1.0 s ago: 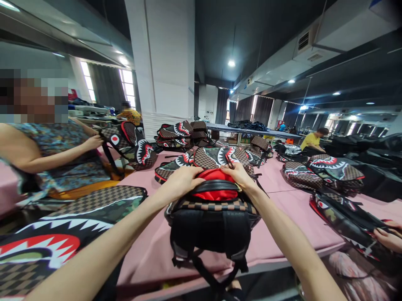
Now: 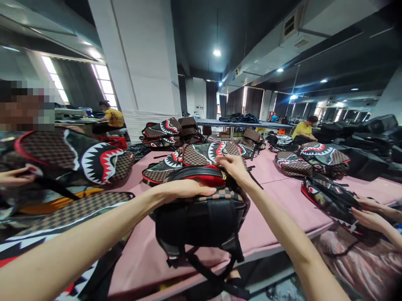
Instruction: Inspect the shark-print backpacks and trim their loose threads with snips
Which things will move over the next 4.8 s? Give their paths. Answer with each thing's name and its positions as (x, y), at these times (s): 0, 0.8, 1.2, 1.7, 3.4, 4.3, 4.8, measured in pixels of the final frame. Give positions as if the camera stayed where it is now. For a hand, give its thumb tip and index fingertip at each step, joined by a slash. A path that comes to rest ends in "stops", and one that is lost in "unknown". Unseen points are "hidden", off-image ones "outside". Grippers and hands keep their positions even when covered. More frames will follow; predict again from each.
checkered shark-print backpack: (200, 207) (205, 200) (205, 202) (208, 208) hidden (197, 196) (199, 197)
small black thread snips: hidden (231, 198) (235, 200) (251, 200) (205, 201) (199, 195) (200, 195)
left hand: (215, 189)/(217, 186) (173, 189)/(171, 202) (185, 198)/(185, 210) (199, 217)/(193, 227) unknown
right hand: (218, 160)/(220, 169) (221, 199)/(227, 205) (224, 200)/(234, 206) (239, 202)/(246, 201) (206, 200)/(206, 195) (202, 194)/(202, 192) (204, 197)/(204, 195)

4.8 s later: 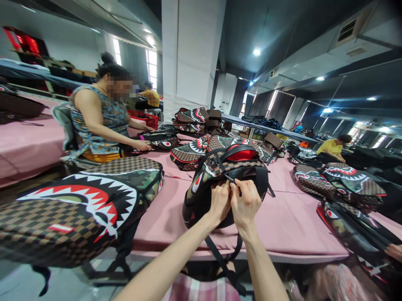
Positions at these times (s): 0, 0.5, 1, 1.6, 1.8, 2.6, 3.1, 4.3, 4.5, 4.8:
checkered shark-print backpack: (225, 182) (223, 182) (224, 181) (225, 182) (229, 186) (210, 265) (207, 263) (210, 260) (210, 258) (215, 245)
small black thread snips: (231, 180) (230, 178) (230, 181) (245, 184) (244, 198) (240, 233) (217, 246) (262, 279) (256, 277) (252, 216)
left hand: (231, 187)/(234, 185) (230, 187)/(234, 186) (230, 187)/(234, 192) (231, 187)/(233, 180) (229, 190)/(231, 185) (204, 229)/(209, 235) (189, 260)/(184, 267) outside/(173, 287) (181, 287)/(174, 272) (199, 205)/(196, 204)
right hand: (235, 183)/(234, 181) (233, 182)/(234, 179) (233, 183)/(233, 180) (246, 181)/(252, 175) (263, 192)/(263, 191) (233, 227)/(232, 233) (217, 247)/(219, 238) (251, 290)/(250, 287) (247, 288)/(246, 277) (245, 218)/(244, 214)

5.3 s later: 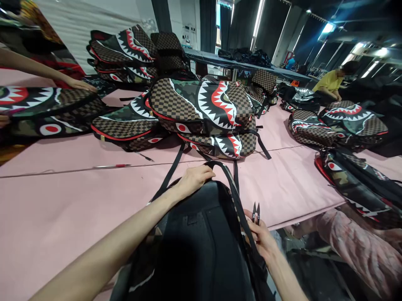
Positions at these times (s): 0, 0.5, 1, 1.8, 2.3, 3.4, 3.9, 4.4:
checkered shark-print backpack: (198, 247) (195, 237) (195, 233) (192, 233) (195, 234) (201, 249) (201, 263) (194, 267)
small black thread snips: (256, 215) (243, 186) (241, 179) (239, 171) (230, 213) (251, 194) stops
left hand: (208, 170)/(214, 172) (209, 173)/(210, 176) (208, 174)/(211, 175) (203, 166)/(200, 172) (197, 182)/(204, 169) (229, 170)/(221, 174) (194, 230)/(196, 200) (133, 200)/(137, 189)
right hand: (244, 222)/(241, 213) (249, 185)/(247, 181) (225, 182)/(223, 183) (234, 174)/(234, 174) (222, 217)/(225, 199) (245, 196)/(242, 201) (246, 197)/(243, 201) (246, 200)/(243, 205)

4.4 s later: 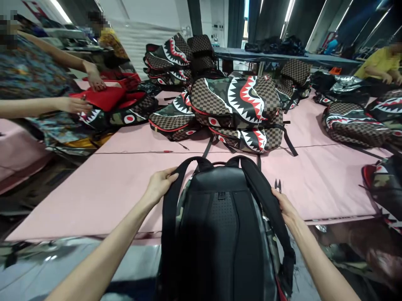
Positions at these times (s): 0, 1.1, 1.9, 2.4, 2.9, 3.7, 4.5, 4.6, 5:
checkered shark-print backpack: (223, 234) (217, 261) (208, 262) (208, 267) (212, 258) outside (237, 262) (232, 259) (222, 266)
small black thread snips: (278, 186) (220, 224) (250, 268) (256, 269) (258, 269) outside outside outside outside
left hand: (181, 176)/(183, 168) (179, 169)/(182, 169) (163, 238)/(162, 221) (126, 259)/(127, 264) outside/(180, 285) outside (235, 278)/(228, 297) (233, 277)/(225, 295) outside
right hand: (270, 190)/(267, 195) (217, 216)/(212, 210) (250, 269)/(247, 260) (259, 269)/(255, 259) (258, 267)/(254, 260) outside outside outside outside

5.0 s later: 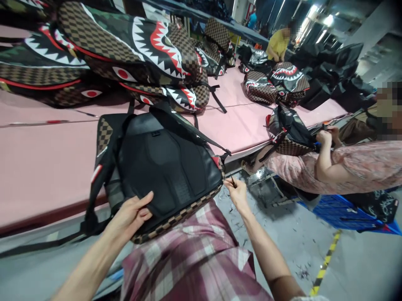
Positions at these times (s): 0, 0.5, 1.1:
checkered shark-print backpack: (160, 171) (165, 168) (171, 167)
small black thread snips: (233, 182) (234, 191) (240, 192)
left hand: (159, 194)/(141, 203) (202, 190)/(203, 191) (230, 216)/(227, 221)
right hand: (225, 181)/(223, 185) (234, 193)/(233, 190) (240, 193)/(238, 190)

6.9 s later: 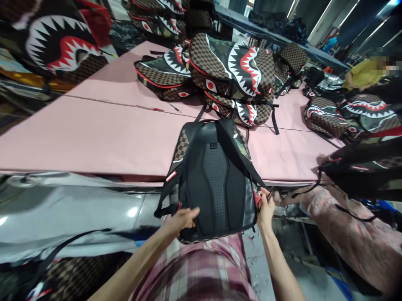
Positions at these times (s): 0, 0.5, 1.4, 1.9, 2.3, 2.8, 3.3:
checkered shark-print backpack: (215, 180) (203, 187) (202, 180) (200, 184) (203, 185) (209, 187) (209, 184)
small black thread snips: (268, 197) (226, 201) (213, 171) (206, 157) (216, 176) (220, 175) (220, 168)
left hand: (200, 211)/(196, 221) (182, 204)/(182, 201) (194, 137)/(196, 141) (202, 143)/(191, 148) unknown
right hand: (267, 194)/(264, 190) (235, 201)/(225, 191) (219, 132)/(216, 136) (206, 154)/(209, 155) (211, 167)/(220, 170) (216, 170)/(224, 172) (219, 165)/(219, 163)

